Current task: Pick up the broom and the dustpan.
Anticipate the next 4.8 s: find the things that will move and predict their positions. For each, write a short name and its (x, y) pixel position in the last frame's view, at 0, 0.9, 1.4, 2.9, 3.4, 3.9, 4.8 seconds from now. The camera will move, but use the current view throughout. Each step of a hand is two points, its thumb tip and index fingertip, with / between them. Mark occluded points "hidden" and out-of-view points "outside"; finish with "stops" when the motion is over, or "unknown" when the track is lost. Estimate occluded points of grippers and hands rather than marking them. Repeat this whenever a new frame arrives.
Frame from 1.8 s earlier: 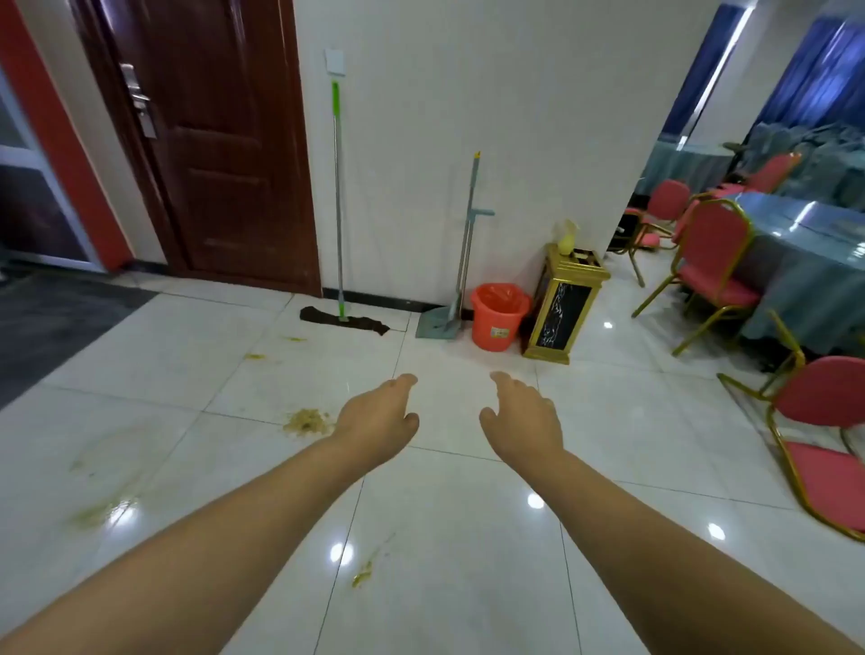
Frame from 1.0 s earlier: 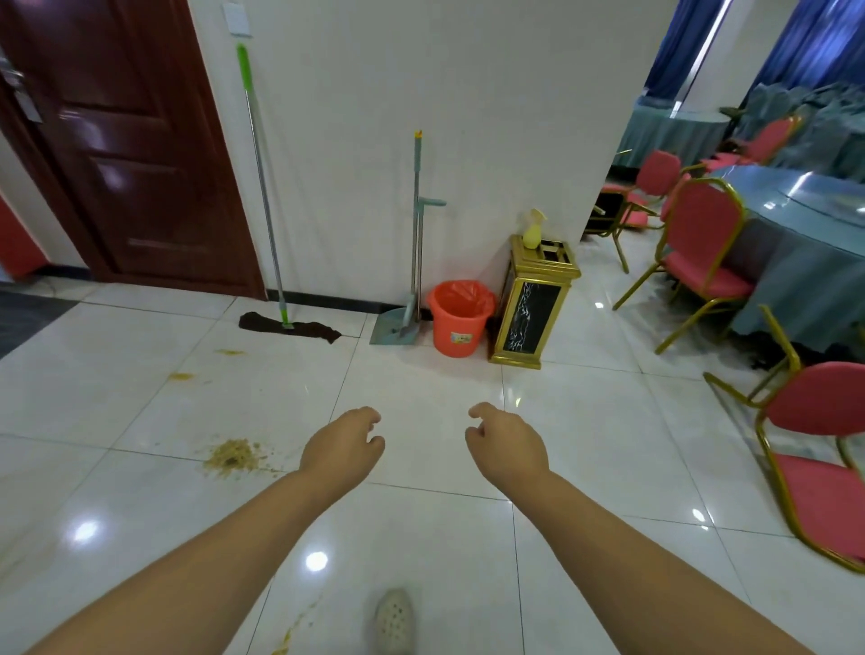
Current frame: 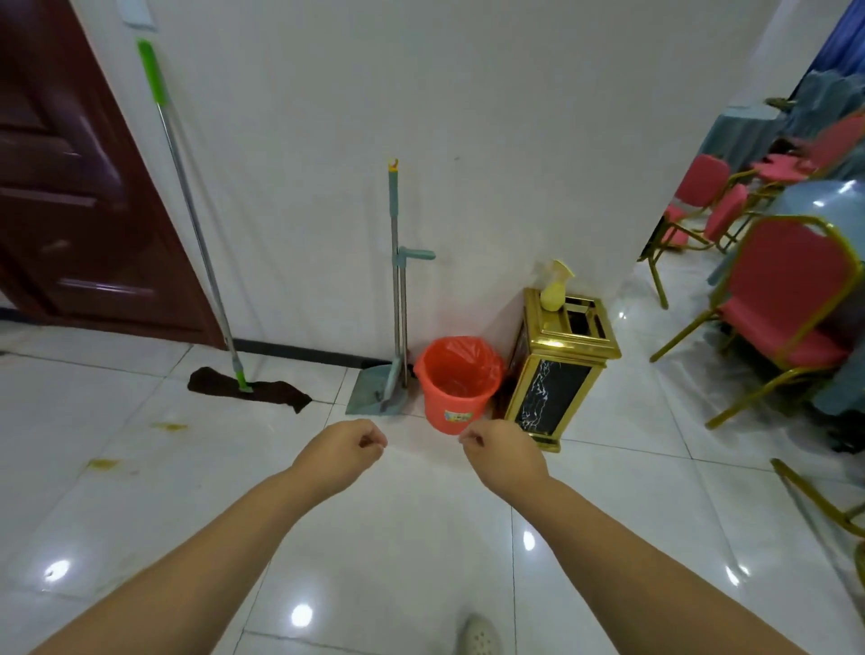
teal broom with yellow-tipped handle: (396, 294) (396, 294) (396, 294) (356, 288) (324, 312) (224, 369) (158, 514)
teal long-handled dustpan: (380, 384) (380, 384) (380, 384) (421, 264) (401, 284) (347, 325) (284, 442)
left hand: (378, 444)/(388, 446) (435, 303)/(443, 297) (423, 248)/(428, 238) (405, 250)/(402, 256) (375, 277)/(376, 272) (310, 306)/(309, 305) (231, 429)/(247, 447)
right hand: (467, 433)/(464, 444) (490, 289)/(484, 301) (467, 232)/(463, 240) (426, 231)/(420, 238) (379, 243)/(374, 250) (248, 251)/(246, 281) (157, 369)/(203, 390)

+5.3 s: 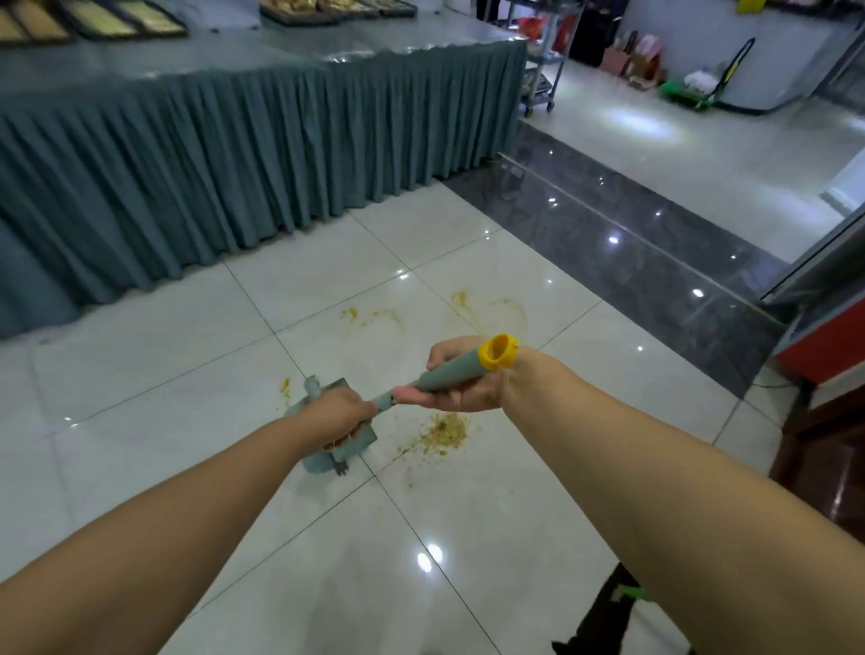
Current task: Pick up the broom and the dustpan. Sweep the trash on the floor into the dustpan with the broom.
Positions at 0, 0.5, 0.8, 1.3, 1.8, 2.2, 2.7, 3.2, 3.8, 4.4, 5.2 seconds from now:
teal broom with yellow-tipped handle: (393, 398) (435, 392) (443, 376) (452, 368) (397, 421) (293, 437) (241, 435) (365, 379) (455, 361) (416, 427) (492, 426)
teal long-handled dustpan: (338, 439) (310, 393) (305, 381) (351, 428) (258, 409) (171, 428) (127, 423) (230, 394) (326, 367) (322, 406) (370, 457)
left hand: (369, 409)/(361, 425) (402, 392)/(388, 413) (399, 376)/(387, 398) (315, 365)/(329, 399) (220, 383)/(246, 408) (95, 406)/(133, 416) (68, 407)/(103, 413) (185, 389)/(218, 396) (286, 356)/(313, 363) (284, 411)/(310, 414) (324, 452)/(352, 461)
right hand: (426, 379)/(413, 384) (453, 397)/(459, 412) (444, 390)/(448, 400) (446, 393)/(448, 393) (405, 438)/(407, 439) (308, 448)/(310, 450) (262, 444)/(261, 445) (377, 388)/(374, 390) (465, 369)/(459, 373) (418, 441)/(417, 445) (503, 430)/(501, 437)

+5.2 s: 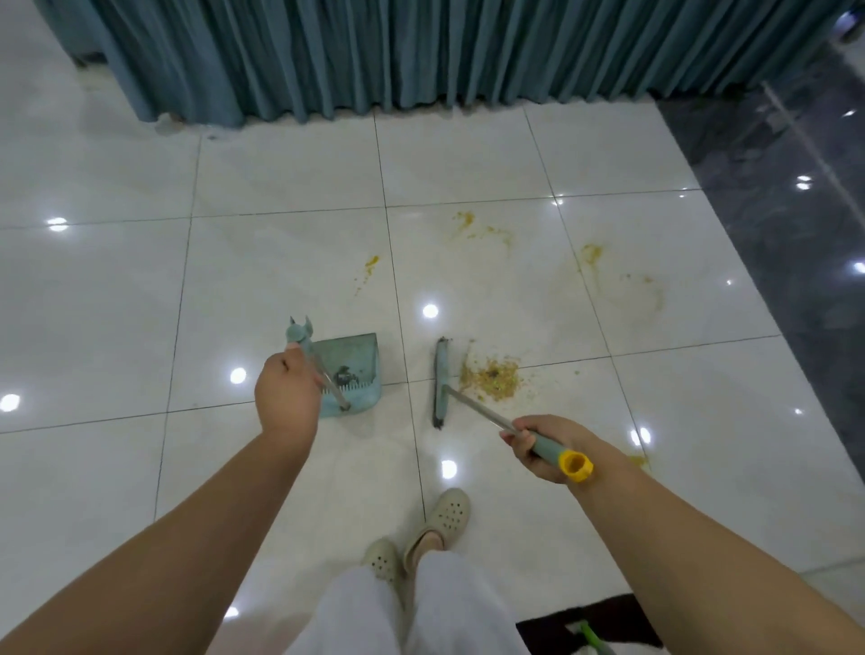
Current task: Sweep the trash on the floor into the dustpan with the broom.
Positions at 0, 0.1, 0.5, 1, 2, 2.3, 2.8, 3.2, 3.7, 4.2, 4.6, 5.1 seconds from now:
teal broom with yellow-tipped handle: (496, 417) (475, 437) (461, 494) (600, 458) (712, 472) (741, 460) (686, 450) (604, 413) (629, 388) (641, 352) (597, 341) (649, 341)
teal long-handled dustpan: (341, 373) (339, 380) (357, 400) (464, 408) (574, 386) (582, 373) (563, 327) (540, 279) (538, 237) (543, 219) (553, 209) (616, 211)
pile of yellow crumbs: (495, 378) (495, 378) (495, 378) (495, 378) (537, 383) (540, 379) (540, 379) (523, 362) (494, 375) stops
left hand: (286, 344)/(311, 368) (286, 349)/(311, 372) (317, 355)/(336, 389) (421, 365)/(439, 398) (560, 360)/(554, 385) (570, 350)/(557, 371) (553, 312)/(546, 335) (532, 258)/(531, 283) (536, 224)/(532, 253) (534, 209)/(532, 236) (542, 198)/(539, 224) (611, 206)/(602, 227)
right hand: (512, 428)/(505, 433) (493, 448)/(485, 458) (481, 515)/(475, 529) (616, 474)/(615, 484) (734, 492)/(733, 505) (756, 483)/(751, 491) (695, 470)/(692, 473) (612, 431)/(604, 433) (638, 412)/(629, 413) (643, 365)/(641, 366) (588, 357)/(586, 361) (644, 368)/(644, 367)

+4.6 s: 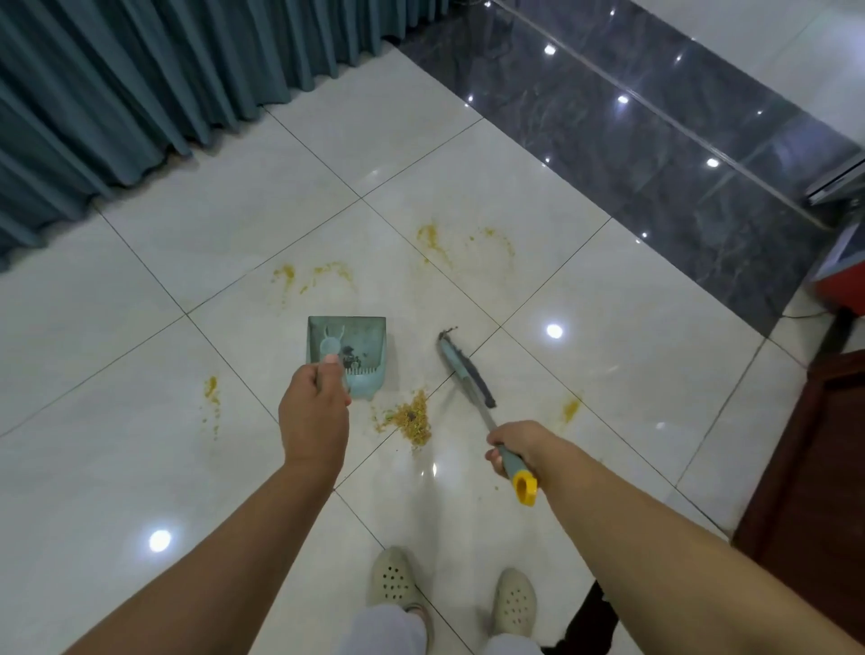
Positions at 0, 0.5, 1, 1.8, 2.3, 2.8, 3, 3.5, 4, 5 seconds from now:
teal broom with yellow-tipped handle: (488, 419) (537, 399) (652, 337) (552, 338) (470, 386) (468, 335) (464, 306) (442, 329) (447, 423) (502, 477)
teal long-handled dustpan: (349, 354) (423, 317) (535, 251) (484, 247) (348, 296) (297, 316) (303, 311) (298, 327) (252, 419) (300, 531)
pile of yellow crumbs: (411, 419) (411, 419) (411, 419) (411, 419) (411, 419) (411, 419) (411, 419) (411, 419) (409, 420) (417, 506)
left hand: (326, 353)/(344, 382) (413, 316)/(419, 345) (514, 247)/(518, 269) (451, 248)/(457, 267) (324, 292)/(332, 319) (267, 313)/(280, 337) (265, 315)/(283, 336) (262, 331)/(283, 352) (212, 418)/(236, 438) (261, 545)/(284, 564)
right hand: (490, 446)/(490, 448) (549, 434)/(550, 438) (654, 358)/(644, 362) (558, 367)/(554, 370) (481, 420)/(484, 425) (486, 365)/(490, 367) (476, 327)/(480, 327) (460, 351)/(462, 353) (488, 457)/(485, 454) (523, 503)/(528, 508)

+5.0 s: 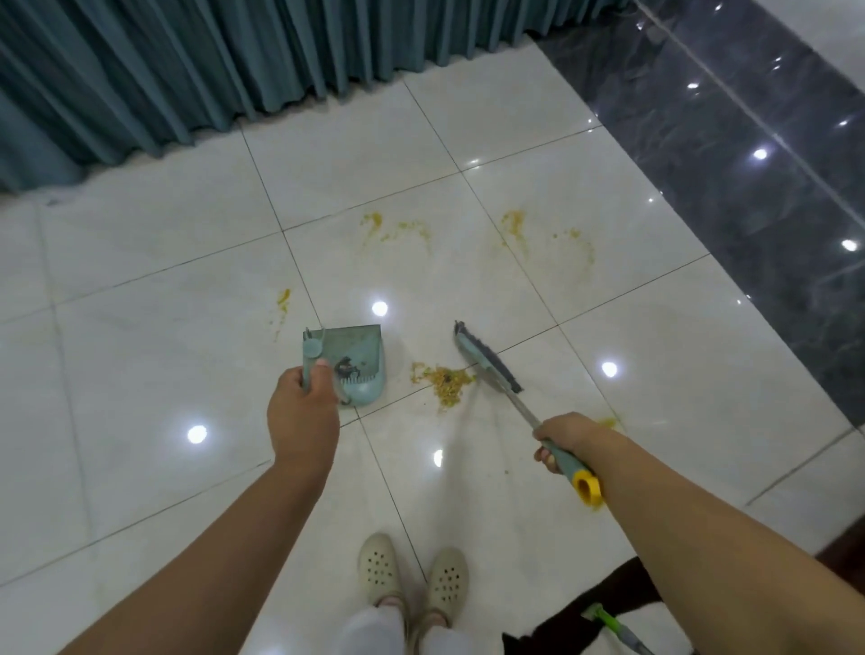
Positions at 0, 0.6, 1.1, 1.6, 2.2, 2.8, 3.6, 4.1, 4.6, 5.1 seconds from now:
teal broom with yellow-tipped handle: (524, 412) (495, 442) (490, 407) (496, 431) (549, 486) (509, 508) (489, 505) (436, 541) (441, 542) (427, 523)
teal long-handled dustpan: (346, 363) (353, 401) (336, 417) (343, 457) (389, 471) (338, 490) (339, 529) (337, 524) (321, 542) (274, 567)
pile of yellow crumbs: (446, 382) (453, 403) (443, 407) (450, 416) (466, 455) (429, 451) (429, 451) (397, 469) (364, 488) (335, 505)
left hand: (315, 359)/(326, 384) (324, 393)/(337, 415) (298, 420)/(316, 446) (321, 452)/(337, 469) (343, 450)/(359, 478) (307, 451)/(312, 486) (306, 480)/(295, 506) (294, 479)/(277, 505) (268, 502)/(254, 530) (220, 533)/(198, 570)
right hand: (537, 440)/(541, 448) (506, 470)/(511, 483) (502, 436)/(509, 438) (529, 464)/(529, 461) (598, 526)/(591, 516) (523, 540)/(528, 544) (497, 535)/(503, 546) (453, 580)/(460, 585) (472, 584)/(475, 594) (445, 567)/(453, 565)

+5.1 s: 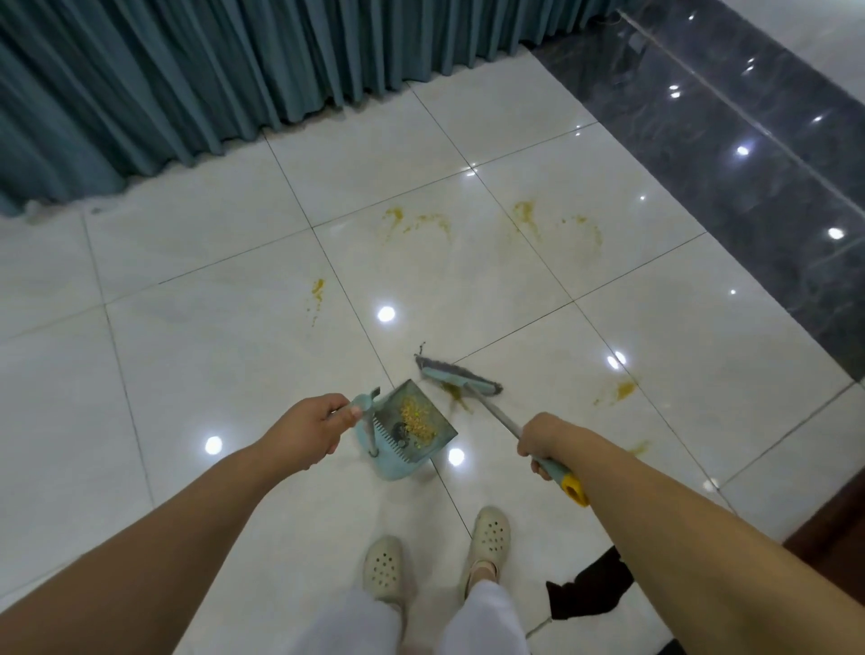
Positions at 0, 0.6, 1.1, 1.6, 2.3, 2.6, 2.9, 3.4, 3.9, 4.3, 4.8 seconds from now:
teal broom with yellow-tipped handle: (504, 420) (537, 445) (500, 465) (491, 482) (480, 484) (486, 500) (492, 486) (480, 481) (420, 529) (416, 508) (364, 564)
teal long-handled dustpan: (403, 429) (406, 441) (397, 446) (384, 461) (393, 482) (393, 495) (394, 514) (353, 526) (313, 525) (278, 550) (250, 555)
pile of yellow crumbs: (418, 421) (420, 427) (416, 431) (409, 441) (409, 455) (408, 470) (405, 478) (377, 490) (359, 488) (336, 500) (315, 505)
left hand: (359, 404)/(345, 431) (375, 407)/(363, 433) (357, 402)/(346, 428) (350, 413)/(340, 438) (351, 444)/(338, 473) (341, 458)/(333, 485) (336, 477)/(329, 505) (291, 492)/(275, 525) (278, 502)/(259, 532) (243, 521)/(207, 558) (205, 527)/(186, 553)
right hand: (524, 451)/(529, 451) (561, 477)/(568, 483) (513, 493)/(520, 501) (523, 510)/(529, 515) (504, 504)/(508, 517) (515, 512)/(519, 524) (518, 498)/(525, 512) (499, 499)/(506, 514) (452, 545)/(457, 558) (444, 528)/(448, 546) (386, 592)/(387, 606)

